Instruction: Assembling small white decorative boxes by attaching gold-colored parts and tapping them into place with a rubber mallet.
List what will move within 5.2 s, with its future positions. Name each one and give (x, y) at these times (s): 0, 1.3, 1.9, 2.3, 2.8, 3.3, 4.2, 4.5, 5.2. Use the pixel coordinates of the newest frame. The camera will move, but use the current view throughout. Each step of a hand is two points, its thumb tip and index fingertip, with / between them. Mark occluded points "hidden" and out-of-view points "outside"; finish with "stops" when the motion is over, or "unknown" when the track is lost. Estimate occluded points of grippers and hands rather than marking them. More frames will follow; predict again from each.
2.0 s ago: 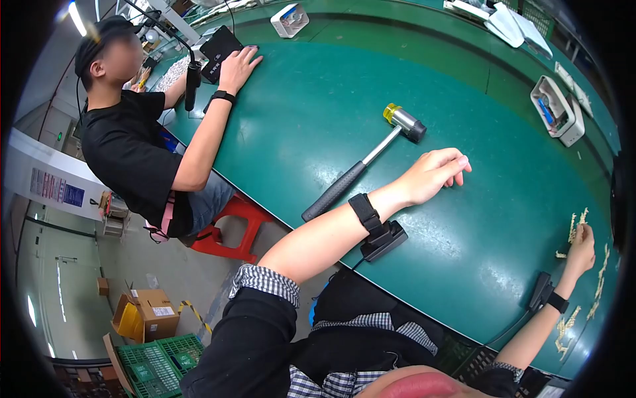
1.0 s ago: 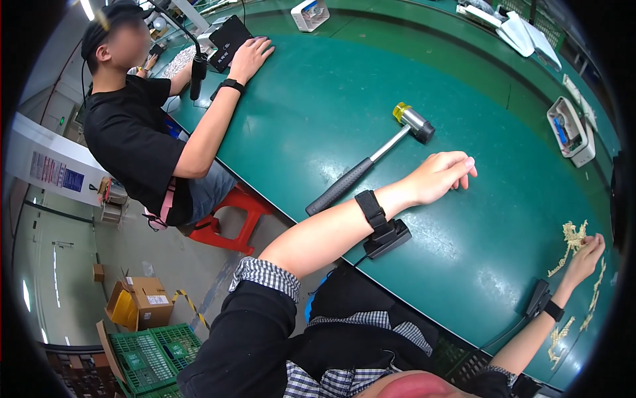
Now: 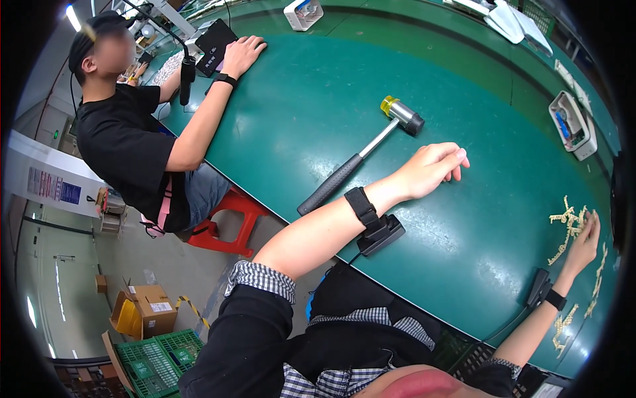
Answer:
gold Blessed lettering: hidden (480, 225) (472, 210) (474, 204) (475, 208) (485, 205) (472, 208) (472, 209) (468, 186)
gold Blessed lettering: hidden hidden hidden hidden hidden hidden (477, 225) (471, 235) (495, 230)
right hand: (591, 219)/(596, 209) (494, 210)/(490, 205) (482, 217)/(486, 203) (482, 220)/(485, 206) (483, 221)/(486, 220) (494, 217)/(496, 217) (479, 222)/(482, 221) (477, 228)/(481, 226) (510, 220)/(498, 230)

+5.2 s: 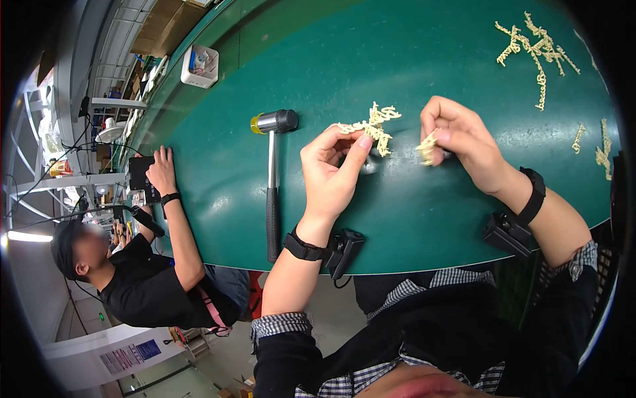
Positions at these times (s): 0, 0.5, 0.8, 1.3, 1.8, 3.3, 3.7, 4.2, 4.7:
gold Blessed lettering: (370, 127) (389, 141) (389, 141) (395, 146) (405, 141) (383, 145) (376, 134) (361, 120) (361, 140)
gold Blessed lettering: hidden (406, 180) (408, 178) (410, 183) (406, 160) (394, 215) stops
gold Blessed lettering: (427, 148) (473, 116) (474, 125) (473, 133) (480, 152) (467, 150) (472, 138) (466, 135) hidden
gold Blessed lettering: hidden hidden hidden hidden hidden (415, 159) (425, 139) (429, 145) (463, 100)
left hand: (371, 141)/(369, 136) (381, 153)/(383, 144) (383, 156)/(385, 147) (390, 159)/(391, 150) (396, 163)/(394, 146) (379, 153)/(375, 131) (376, 140)/(373, 127) (368, 129)/(363, 122) (353, 142)/(346, 150)
right hand: (434, 124)/(434, 142) (491, 86)/(461, 117) (417, 147)/(448, 129) (421, 158)/(450, 135) (422, 152)/(455, 138) (413, 155)/(447, 144) (420, 135)/(449, 133) (426, 135)/(447, 132) (454, 96)/(451, 70)

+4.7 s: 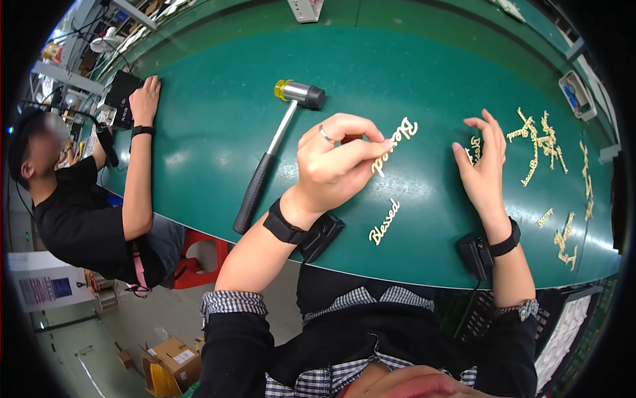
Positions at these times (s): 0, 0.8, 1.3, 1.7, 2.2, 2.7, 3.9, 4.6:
white record-player-shaped box: (306, 9) (306, 9) (306, 9) (306, 9) (306, 9) (306, 9) outside outside
gold Blessed lettering: (395, 145) (418, 171) (424, 162) (419, 143) (415, 143) (415, 146) (403, 144) (400, 144)
left hand: (384, 143)/(380, 147) (406, 170)/(409, 156) (400, 164)/(403, 145) (396, 151)/(394, 132) unknown
right hand: (464, 146)/(472, 126) (417, 197)/(414, 144) (427, 177)/(422, 144) (439, 156)/(438, 137) (442, 156)/(443, 142) (440, 160)/(442, 147) (392, 16)/(382, 7) outside

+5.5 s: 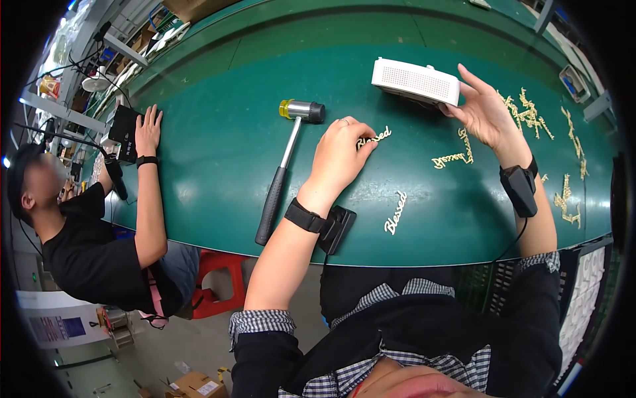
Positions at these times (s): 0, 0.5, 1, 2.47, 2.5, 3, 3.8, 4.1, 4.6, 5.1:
white record-player-shaped box: (415, 84) (416, 127) (423, 133) (413, 132) (413, 132) (411, 136) (434, 139) (436, 141) (439, 146) (438, 148)
gold Blessed lettering: (374, 138) (403, 122) (398, 149) (390, 154) (390, 154) (394, 157) (429, 178) (431, 187) (433, 197) (435, 200)
left hand: (372, 145)/(371, 136) (380, 138)/(392, 127) (394, 154)/(384, 125) (401, 157)/(386, 135) (400, 157)/(383, 134) (401, 160)/(359, 103) (416, 185)/(386, 99) (415, 192)/(384, 95) (414, 205)/(397, 102) (416, 204)/(395, 108)
right hand: (458, 72)/(438, 80) (447, 138)/(438, 118) (445, 148)/(439, 122) (429, 164)/(434, 127) (429, 164)/(434, 128) (437, 163)/(433, 129) (446, 179)/(456, 116) (442, 194)/(462, 117) (443, 202)/(469, 127) (444, 203)/(470, 133)

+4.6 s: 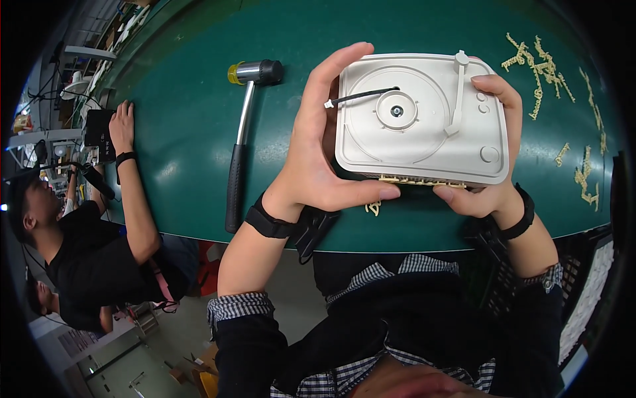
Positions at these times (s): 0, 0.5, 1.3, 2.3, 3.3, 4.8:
white record-player-shaped box: (421, 119) (421, 123) (412, 123) (411, 125) (425, 115) (429, 85)
gold Blessed lettering: (422, 182) (425, 188) (417, 183) (413, 183) (439, 164) (448, 108)
left hand: (396, 191)/(360, 44) (398, 190)/(355, 53) (406, 183)/(323, 41) (408, 191)/(344, 48) (418, 178)/(359, 40) (424, 131)/(362, 43)
right hand: (440, 184)/(478, 78) (440, 187)/(479, 88) (426, 183)/(460, 78) (426, 185)/(460, 80) (451, 174)/(463, 65) (475, 106)/(460, 49)

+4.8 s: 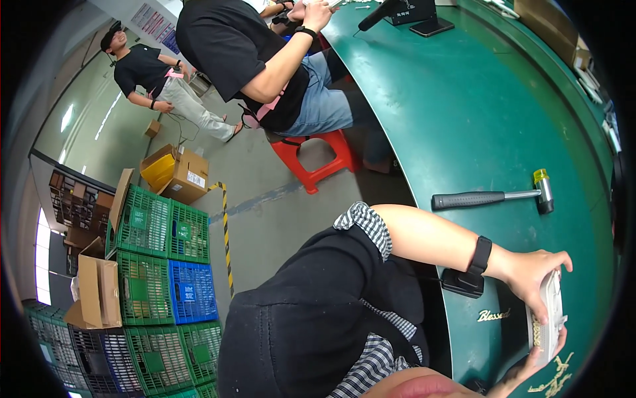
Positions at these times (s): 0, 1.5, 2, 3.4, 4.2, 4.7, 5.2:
rubber mallet with yellow and black head: (502, 196) (493, 191) (563, 169) (549, 239) (576, 277) (543, 218) (541, 234)
white record-player-shaped box: (548, 316) (546, 300) (546, 298) (541, 294) (542, 302) stops
gold Blessed lettering: (537, 333) (553, 296) (554, 292) (549, 288) (555, 299) hidden hidden
left hand: (529, 326)/(566, 268) (479, 207)/(475, 187) (534, 244)/(515, 251) (512, 295)/(486, 283) (548, 291)/(522, 281) (538, 220)/(521, 219) (549, 160)/(546, 175)
right hand: (540, 348)/(564, 326) (536, 319)/(555, 313) (533, 318)/(552, 312) (530, 316)/(548, 314) (533, 321)/(551, 316) (552, 328)/(572, 317) (547, 331)/(560, 320)

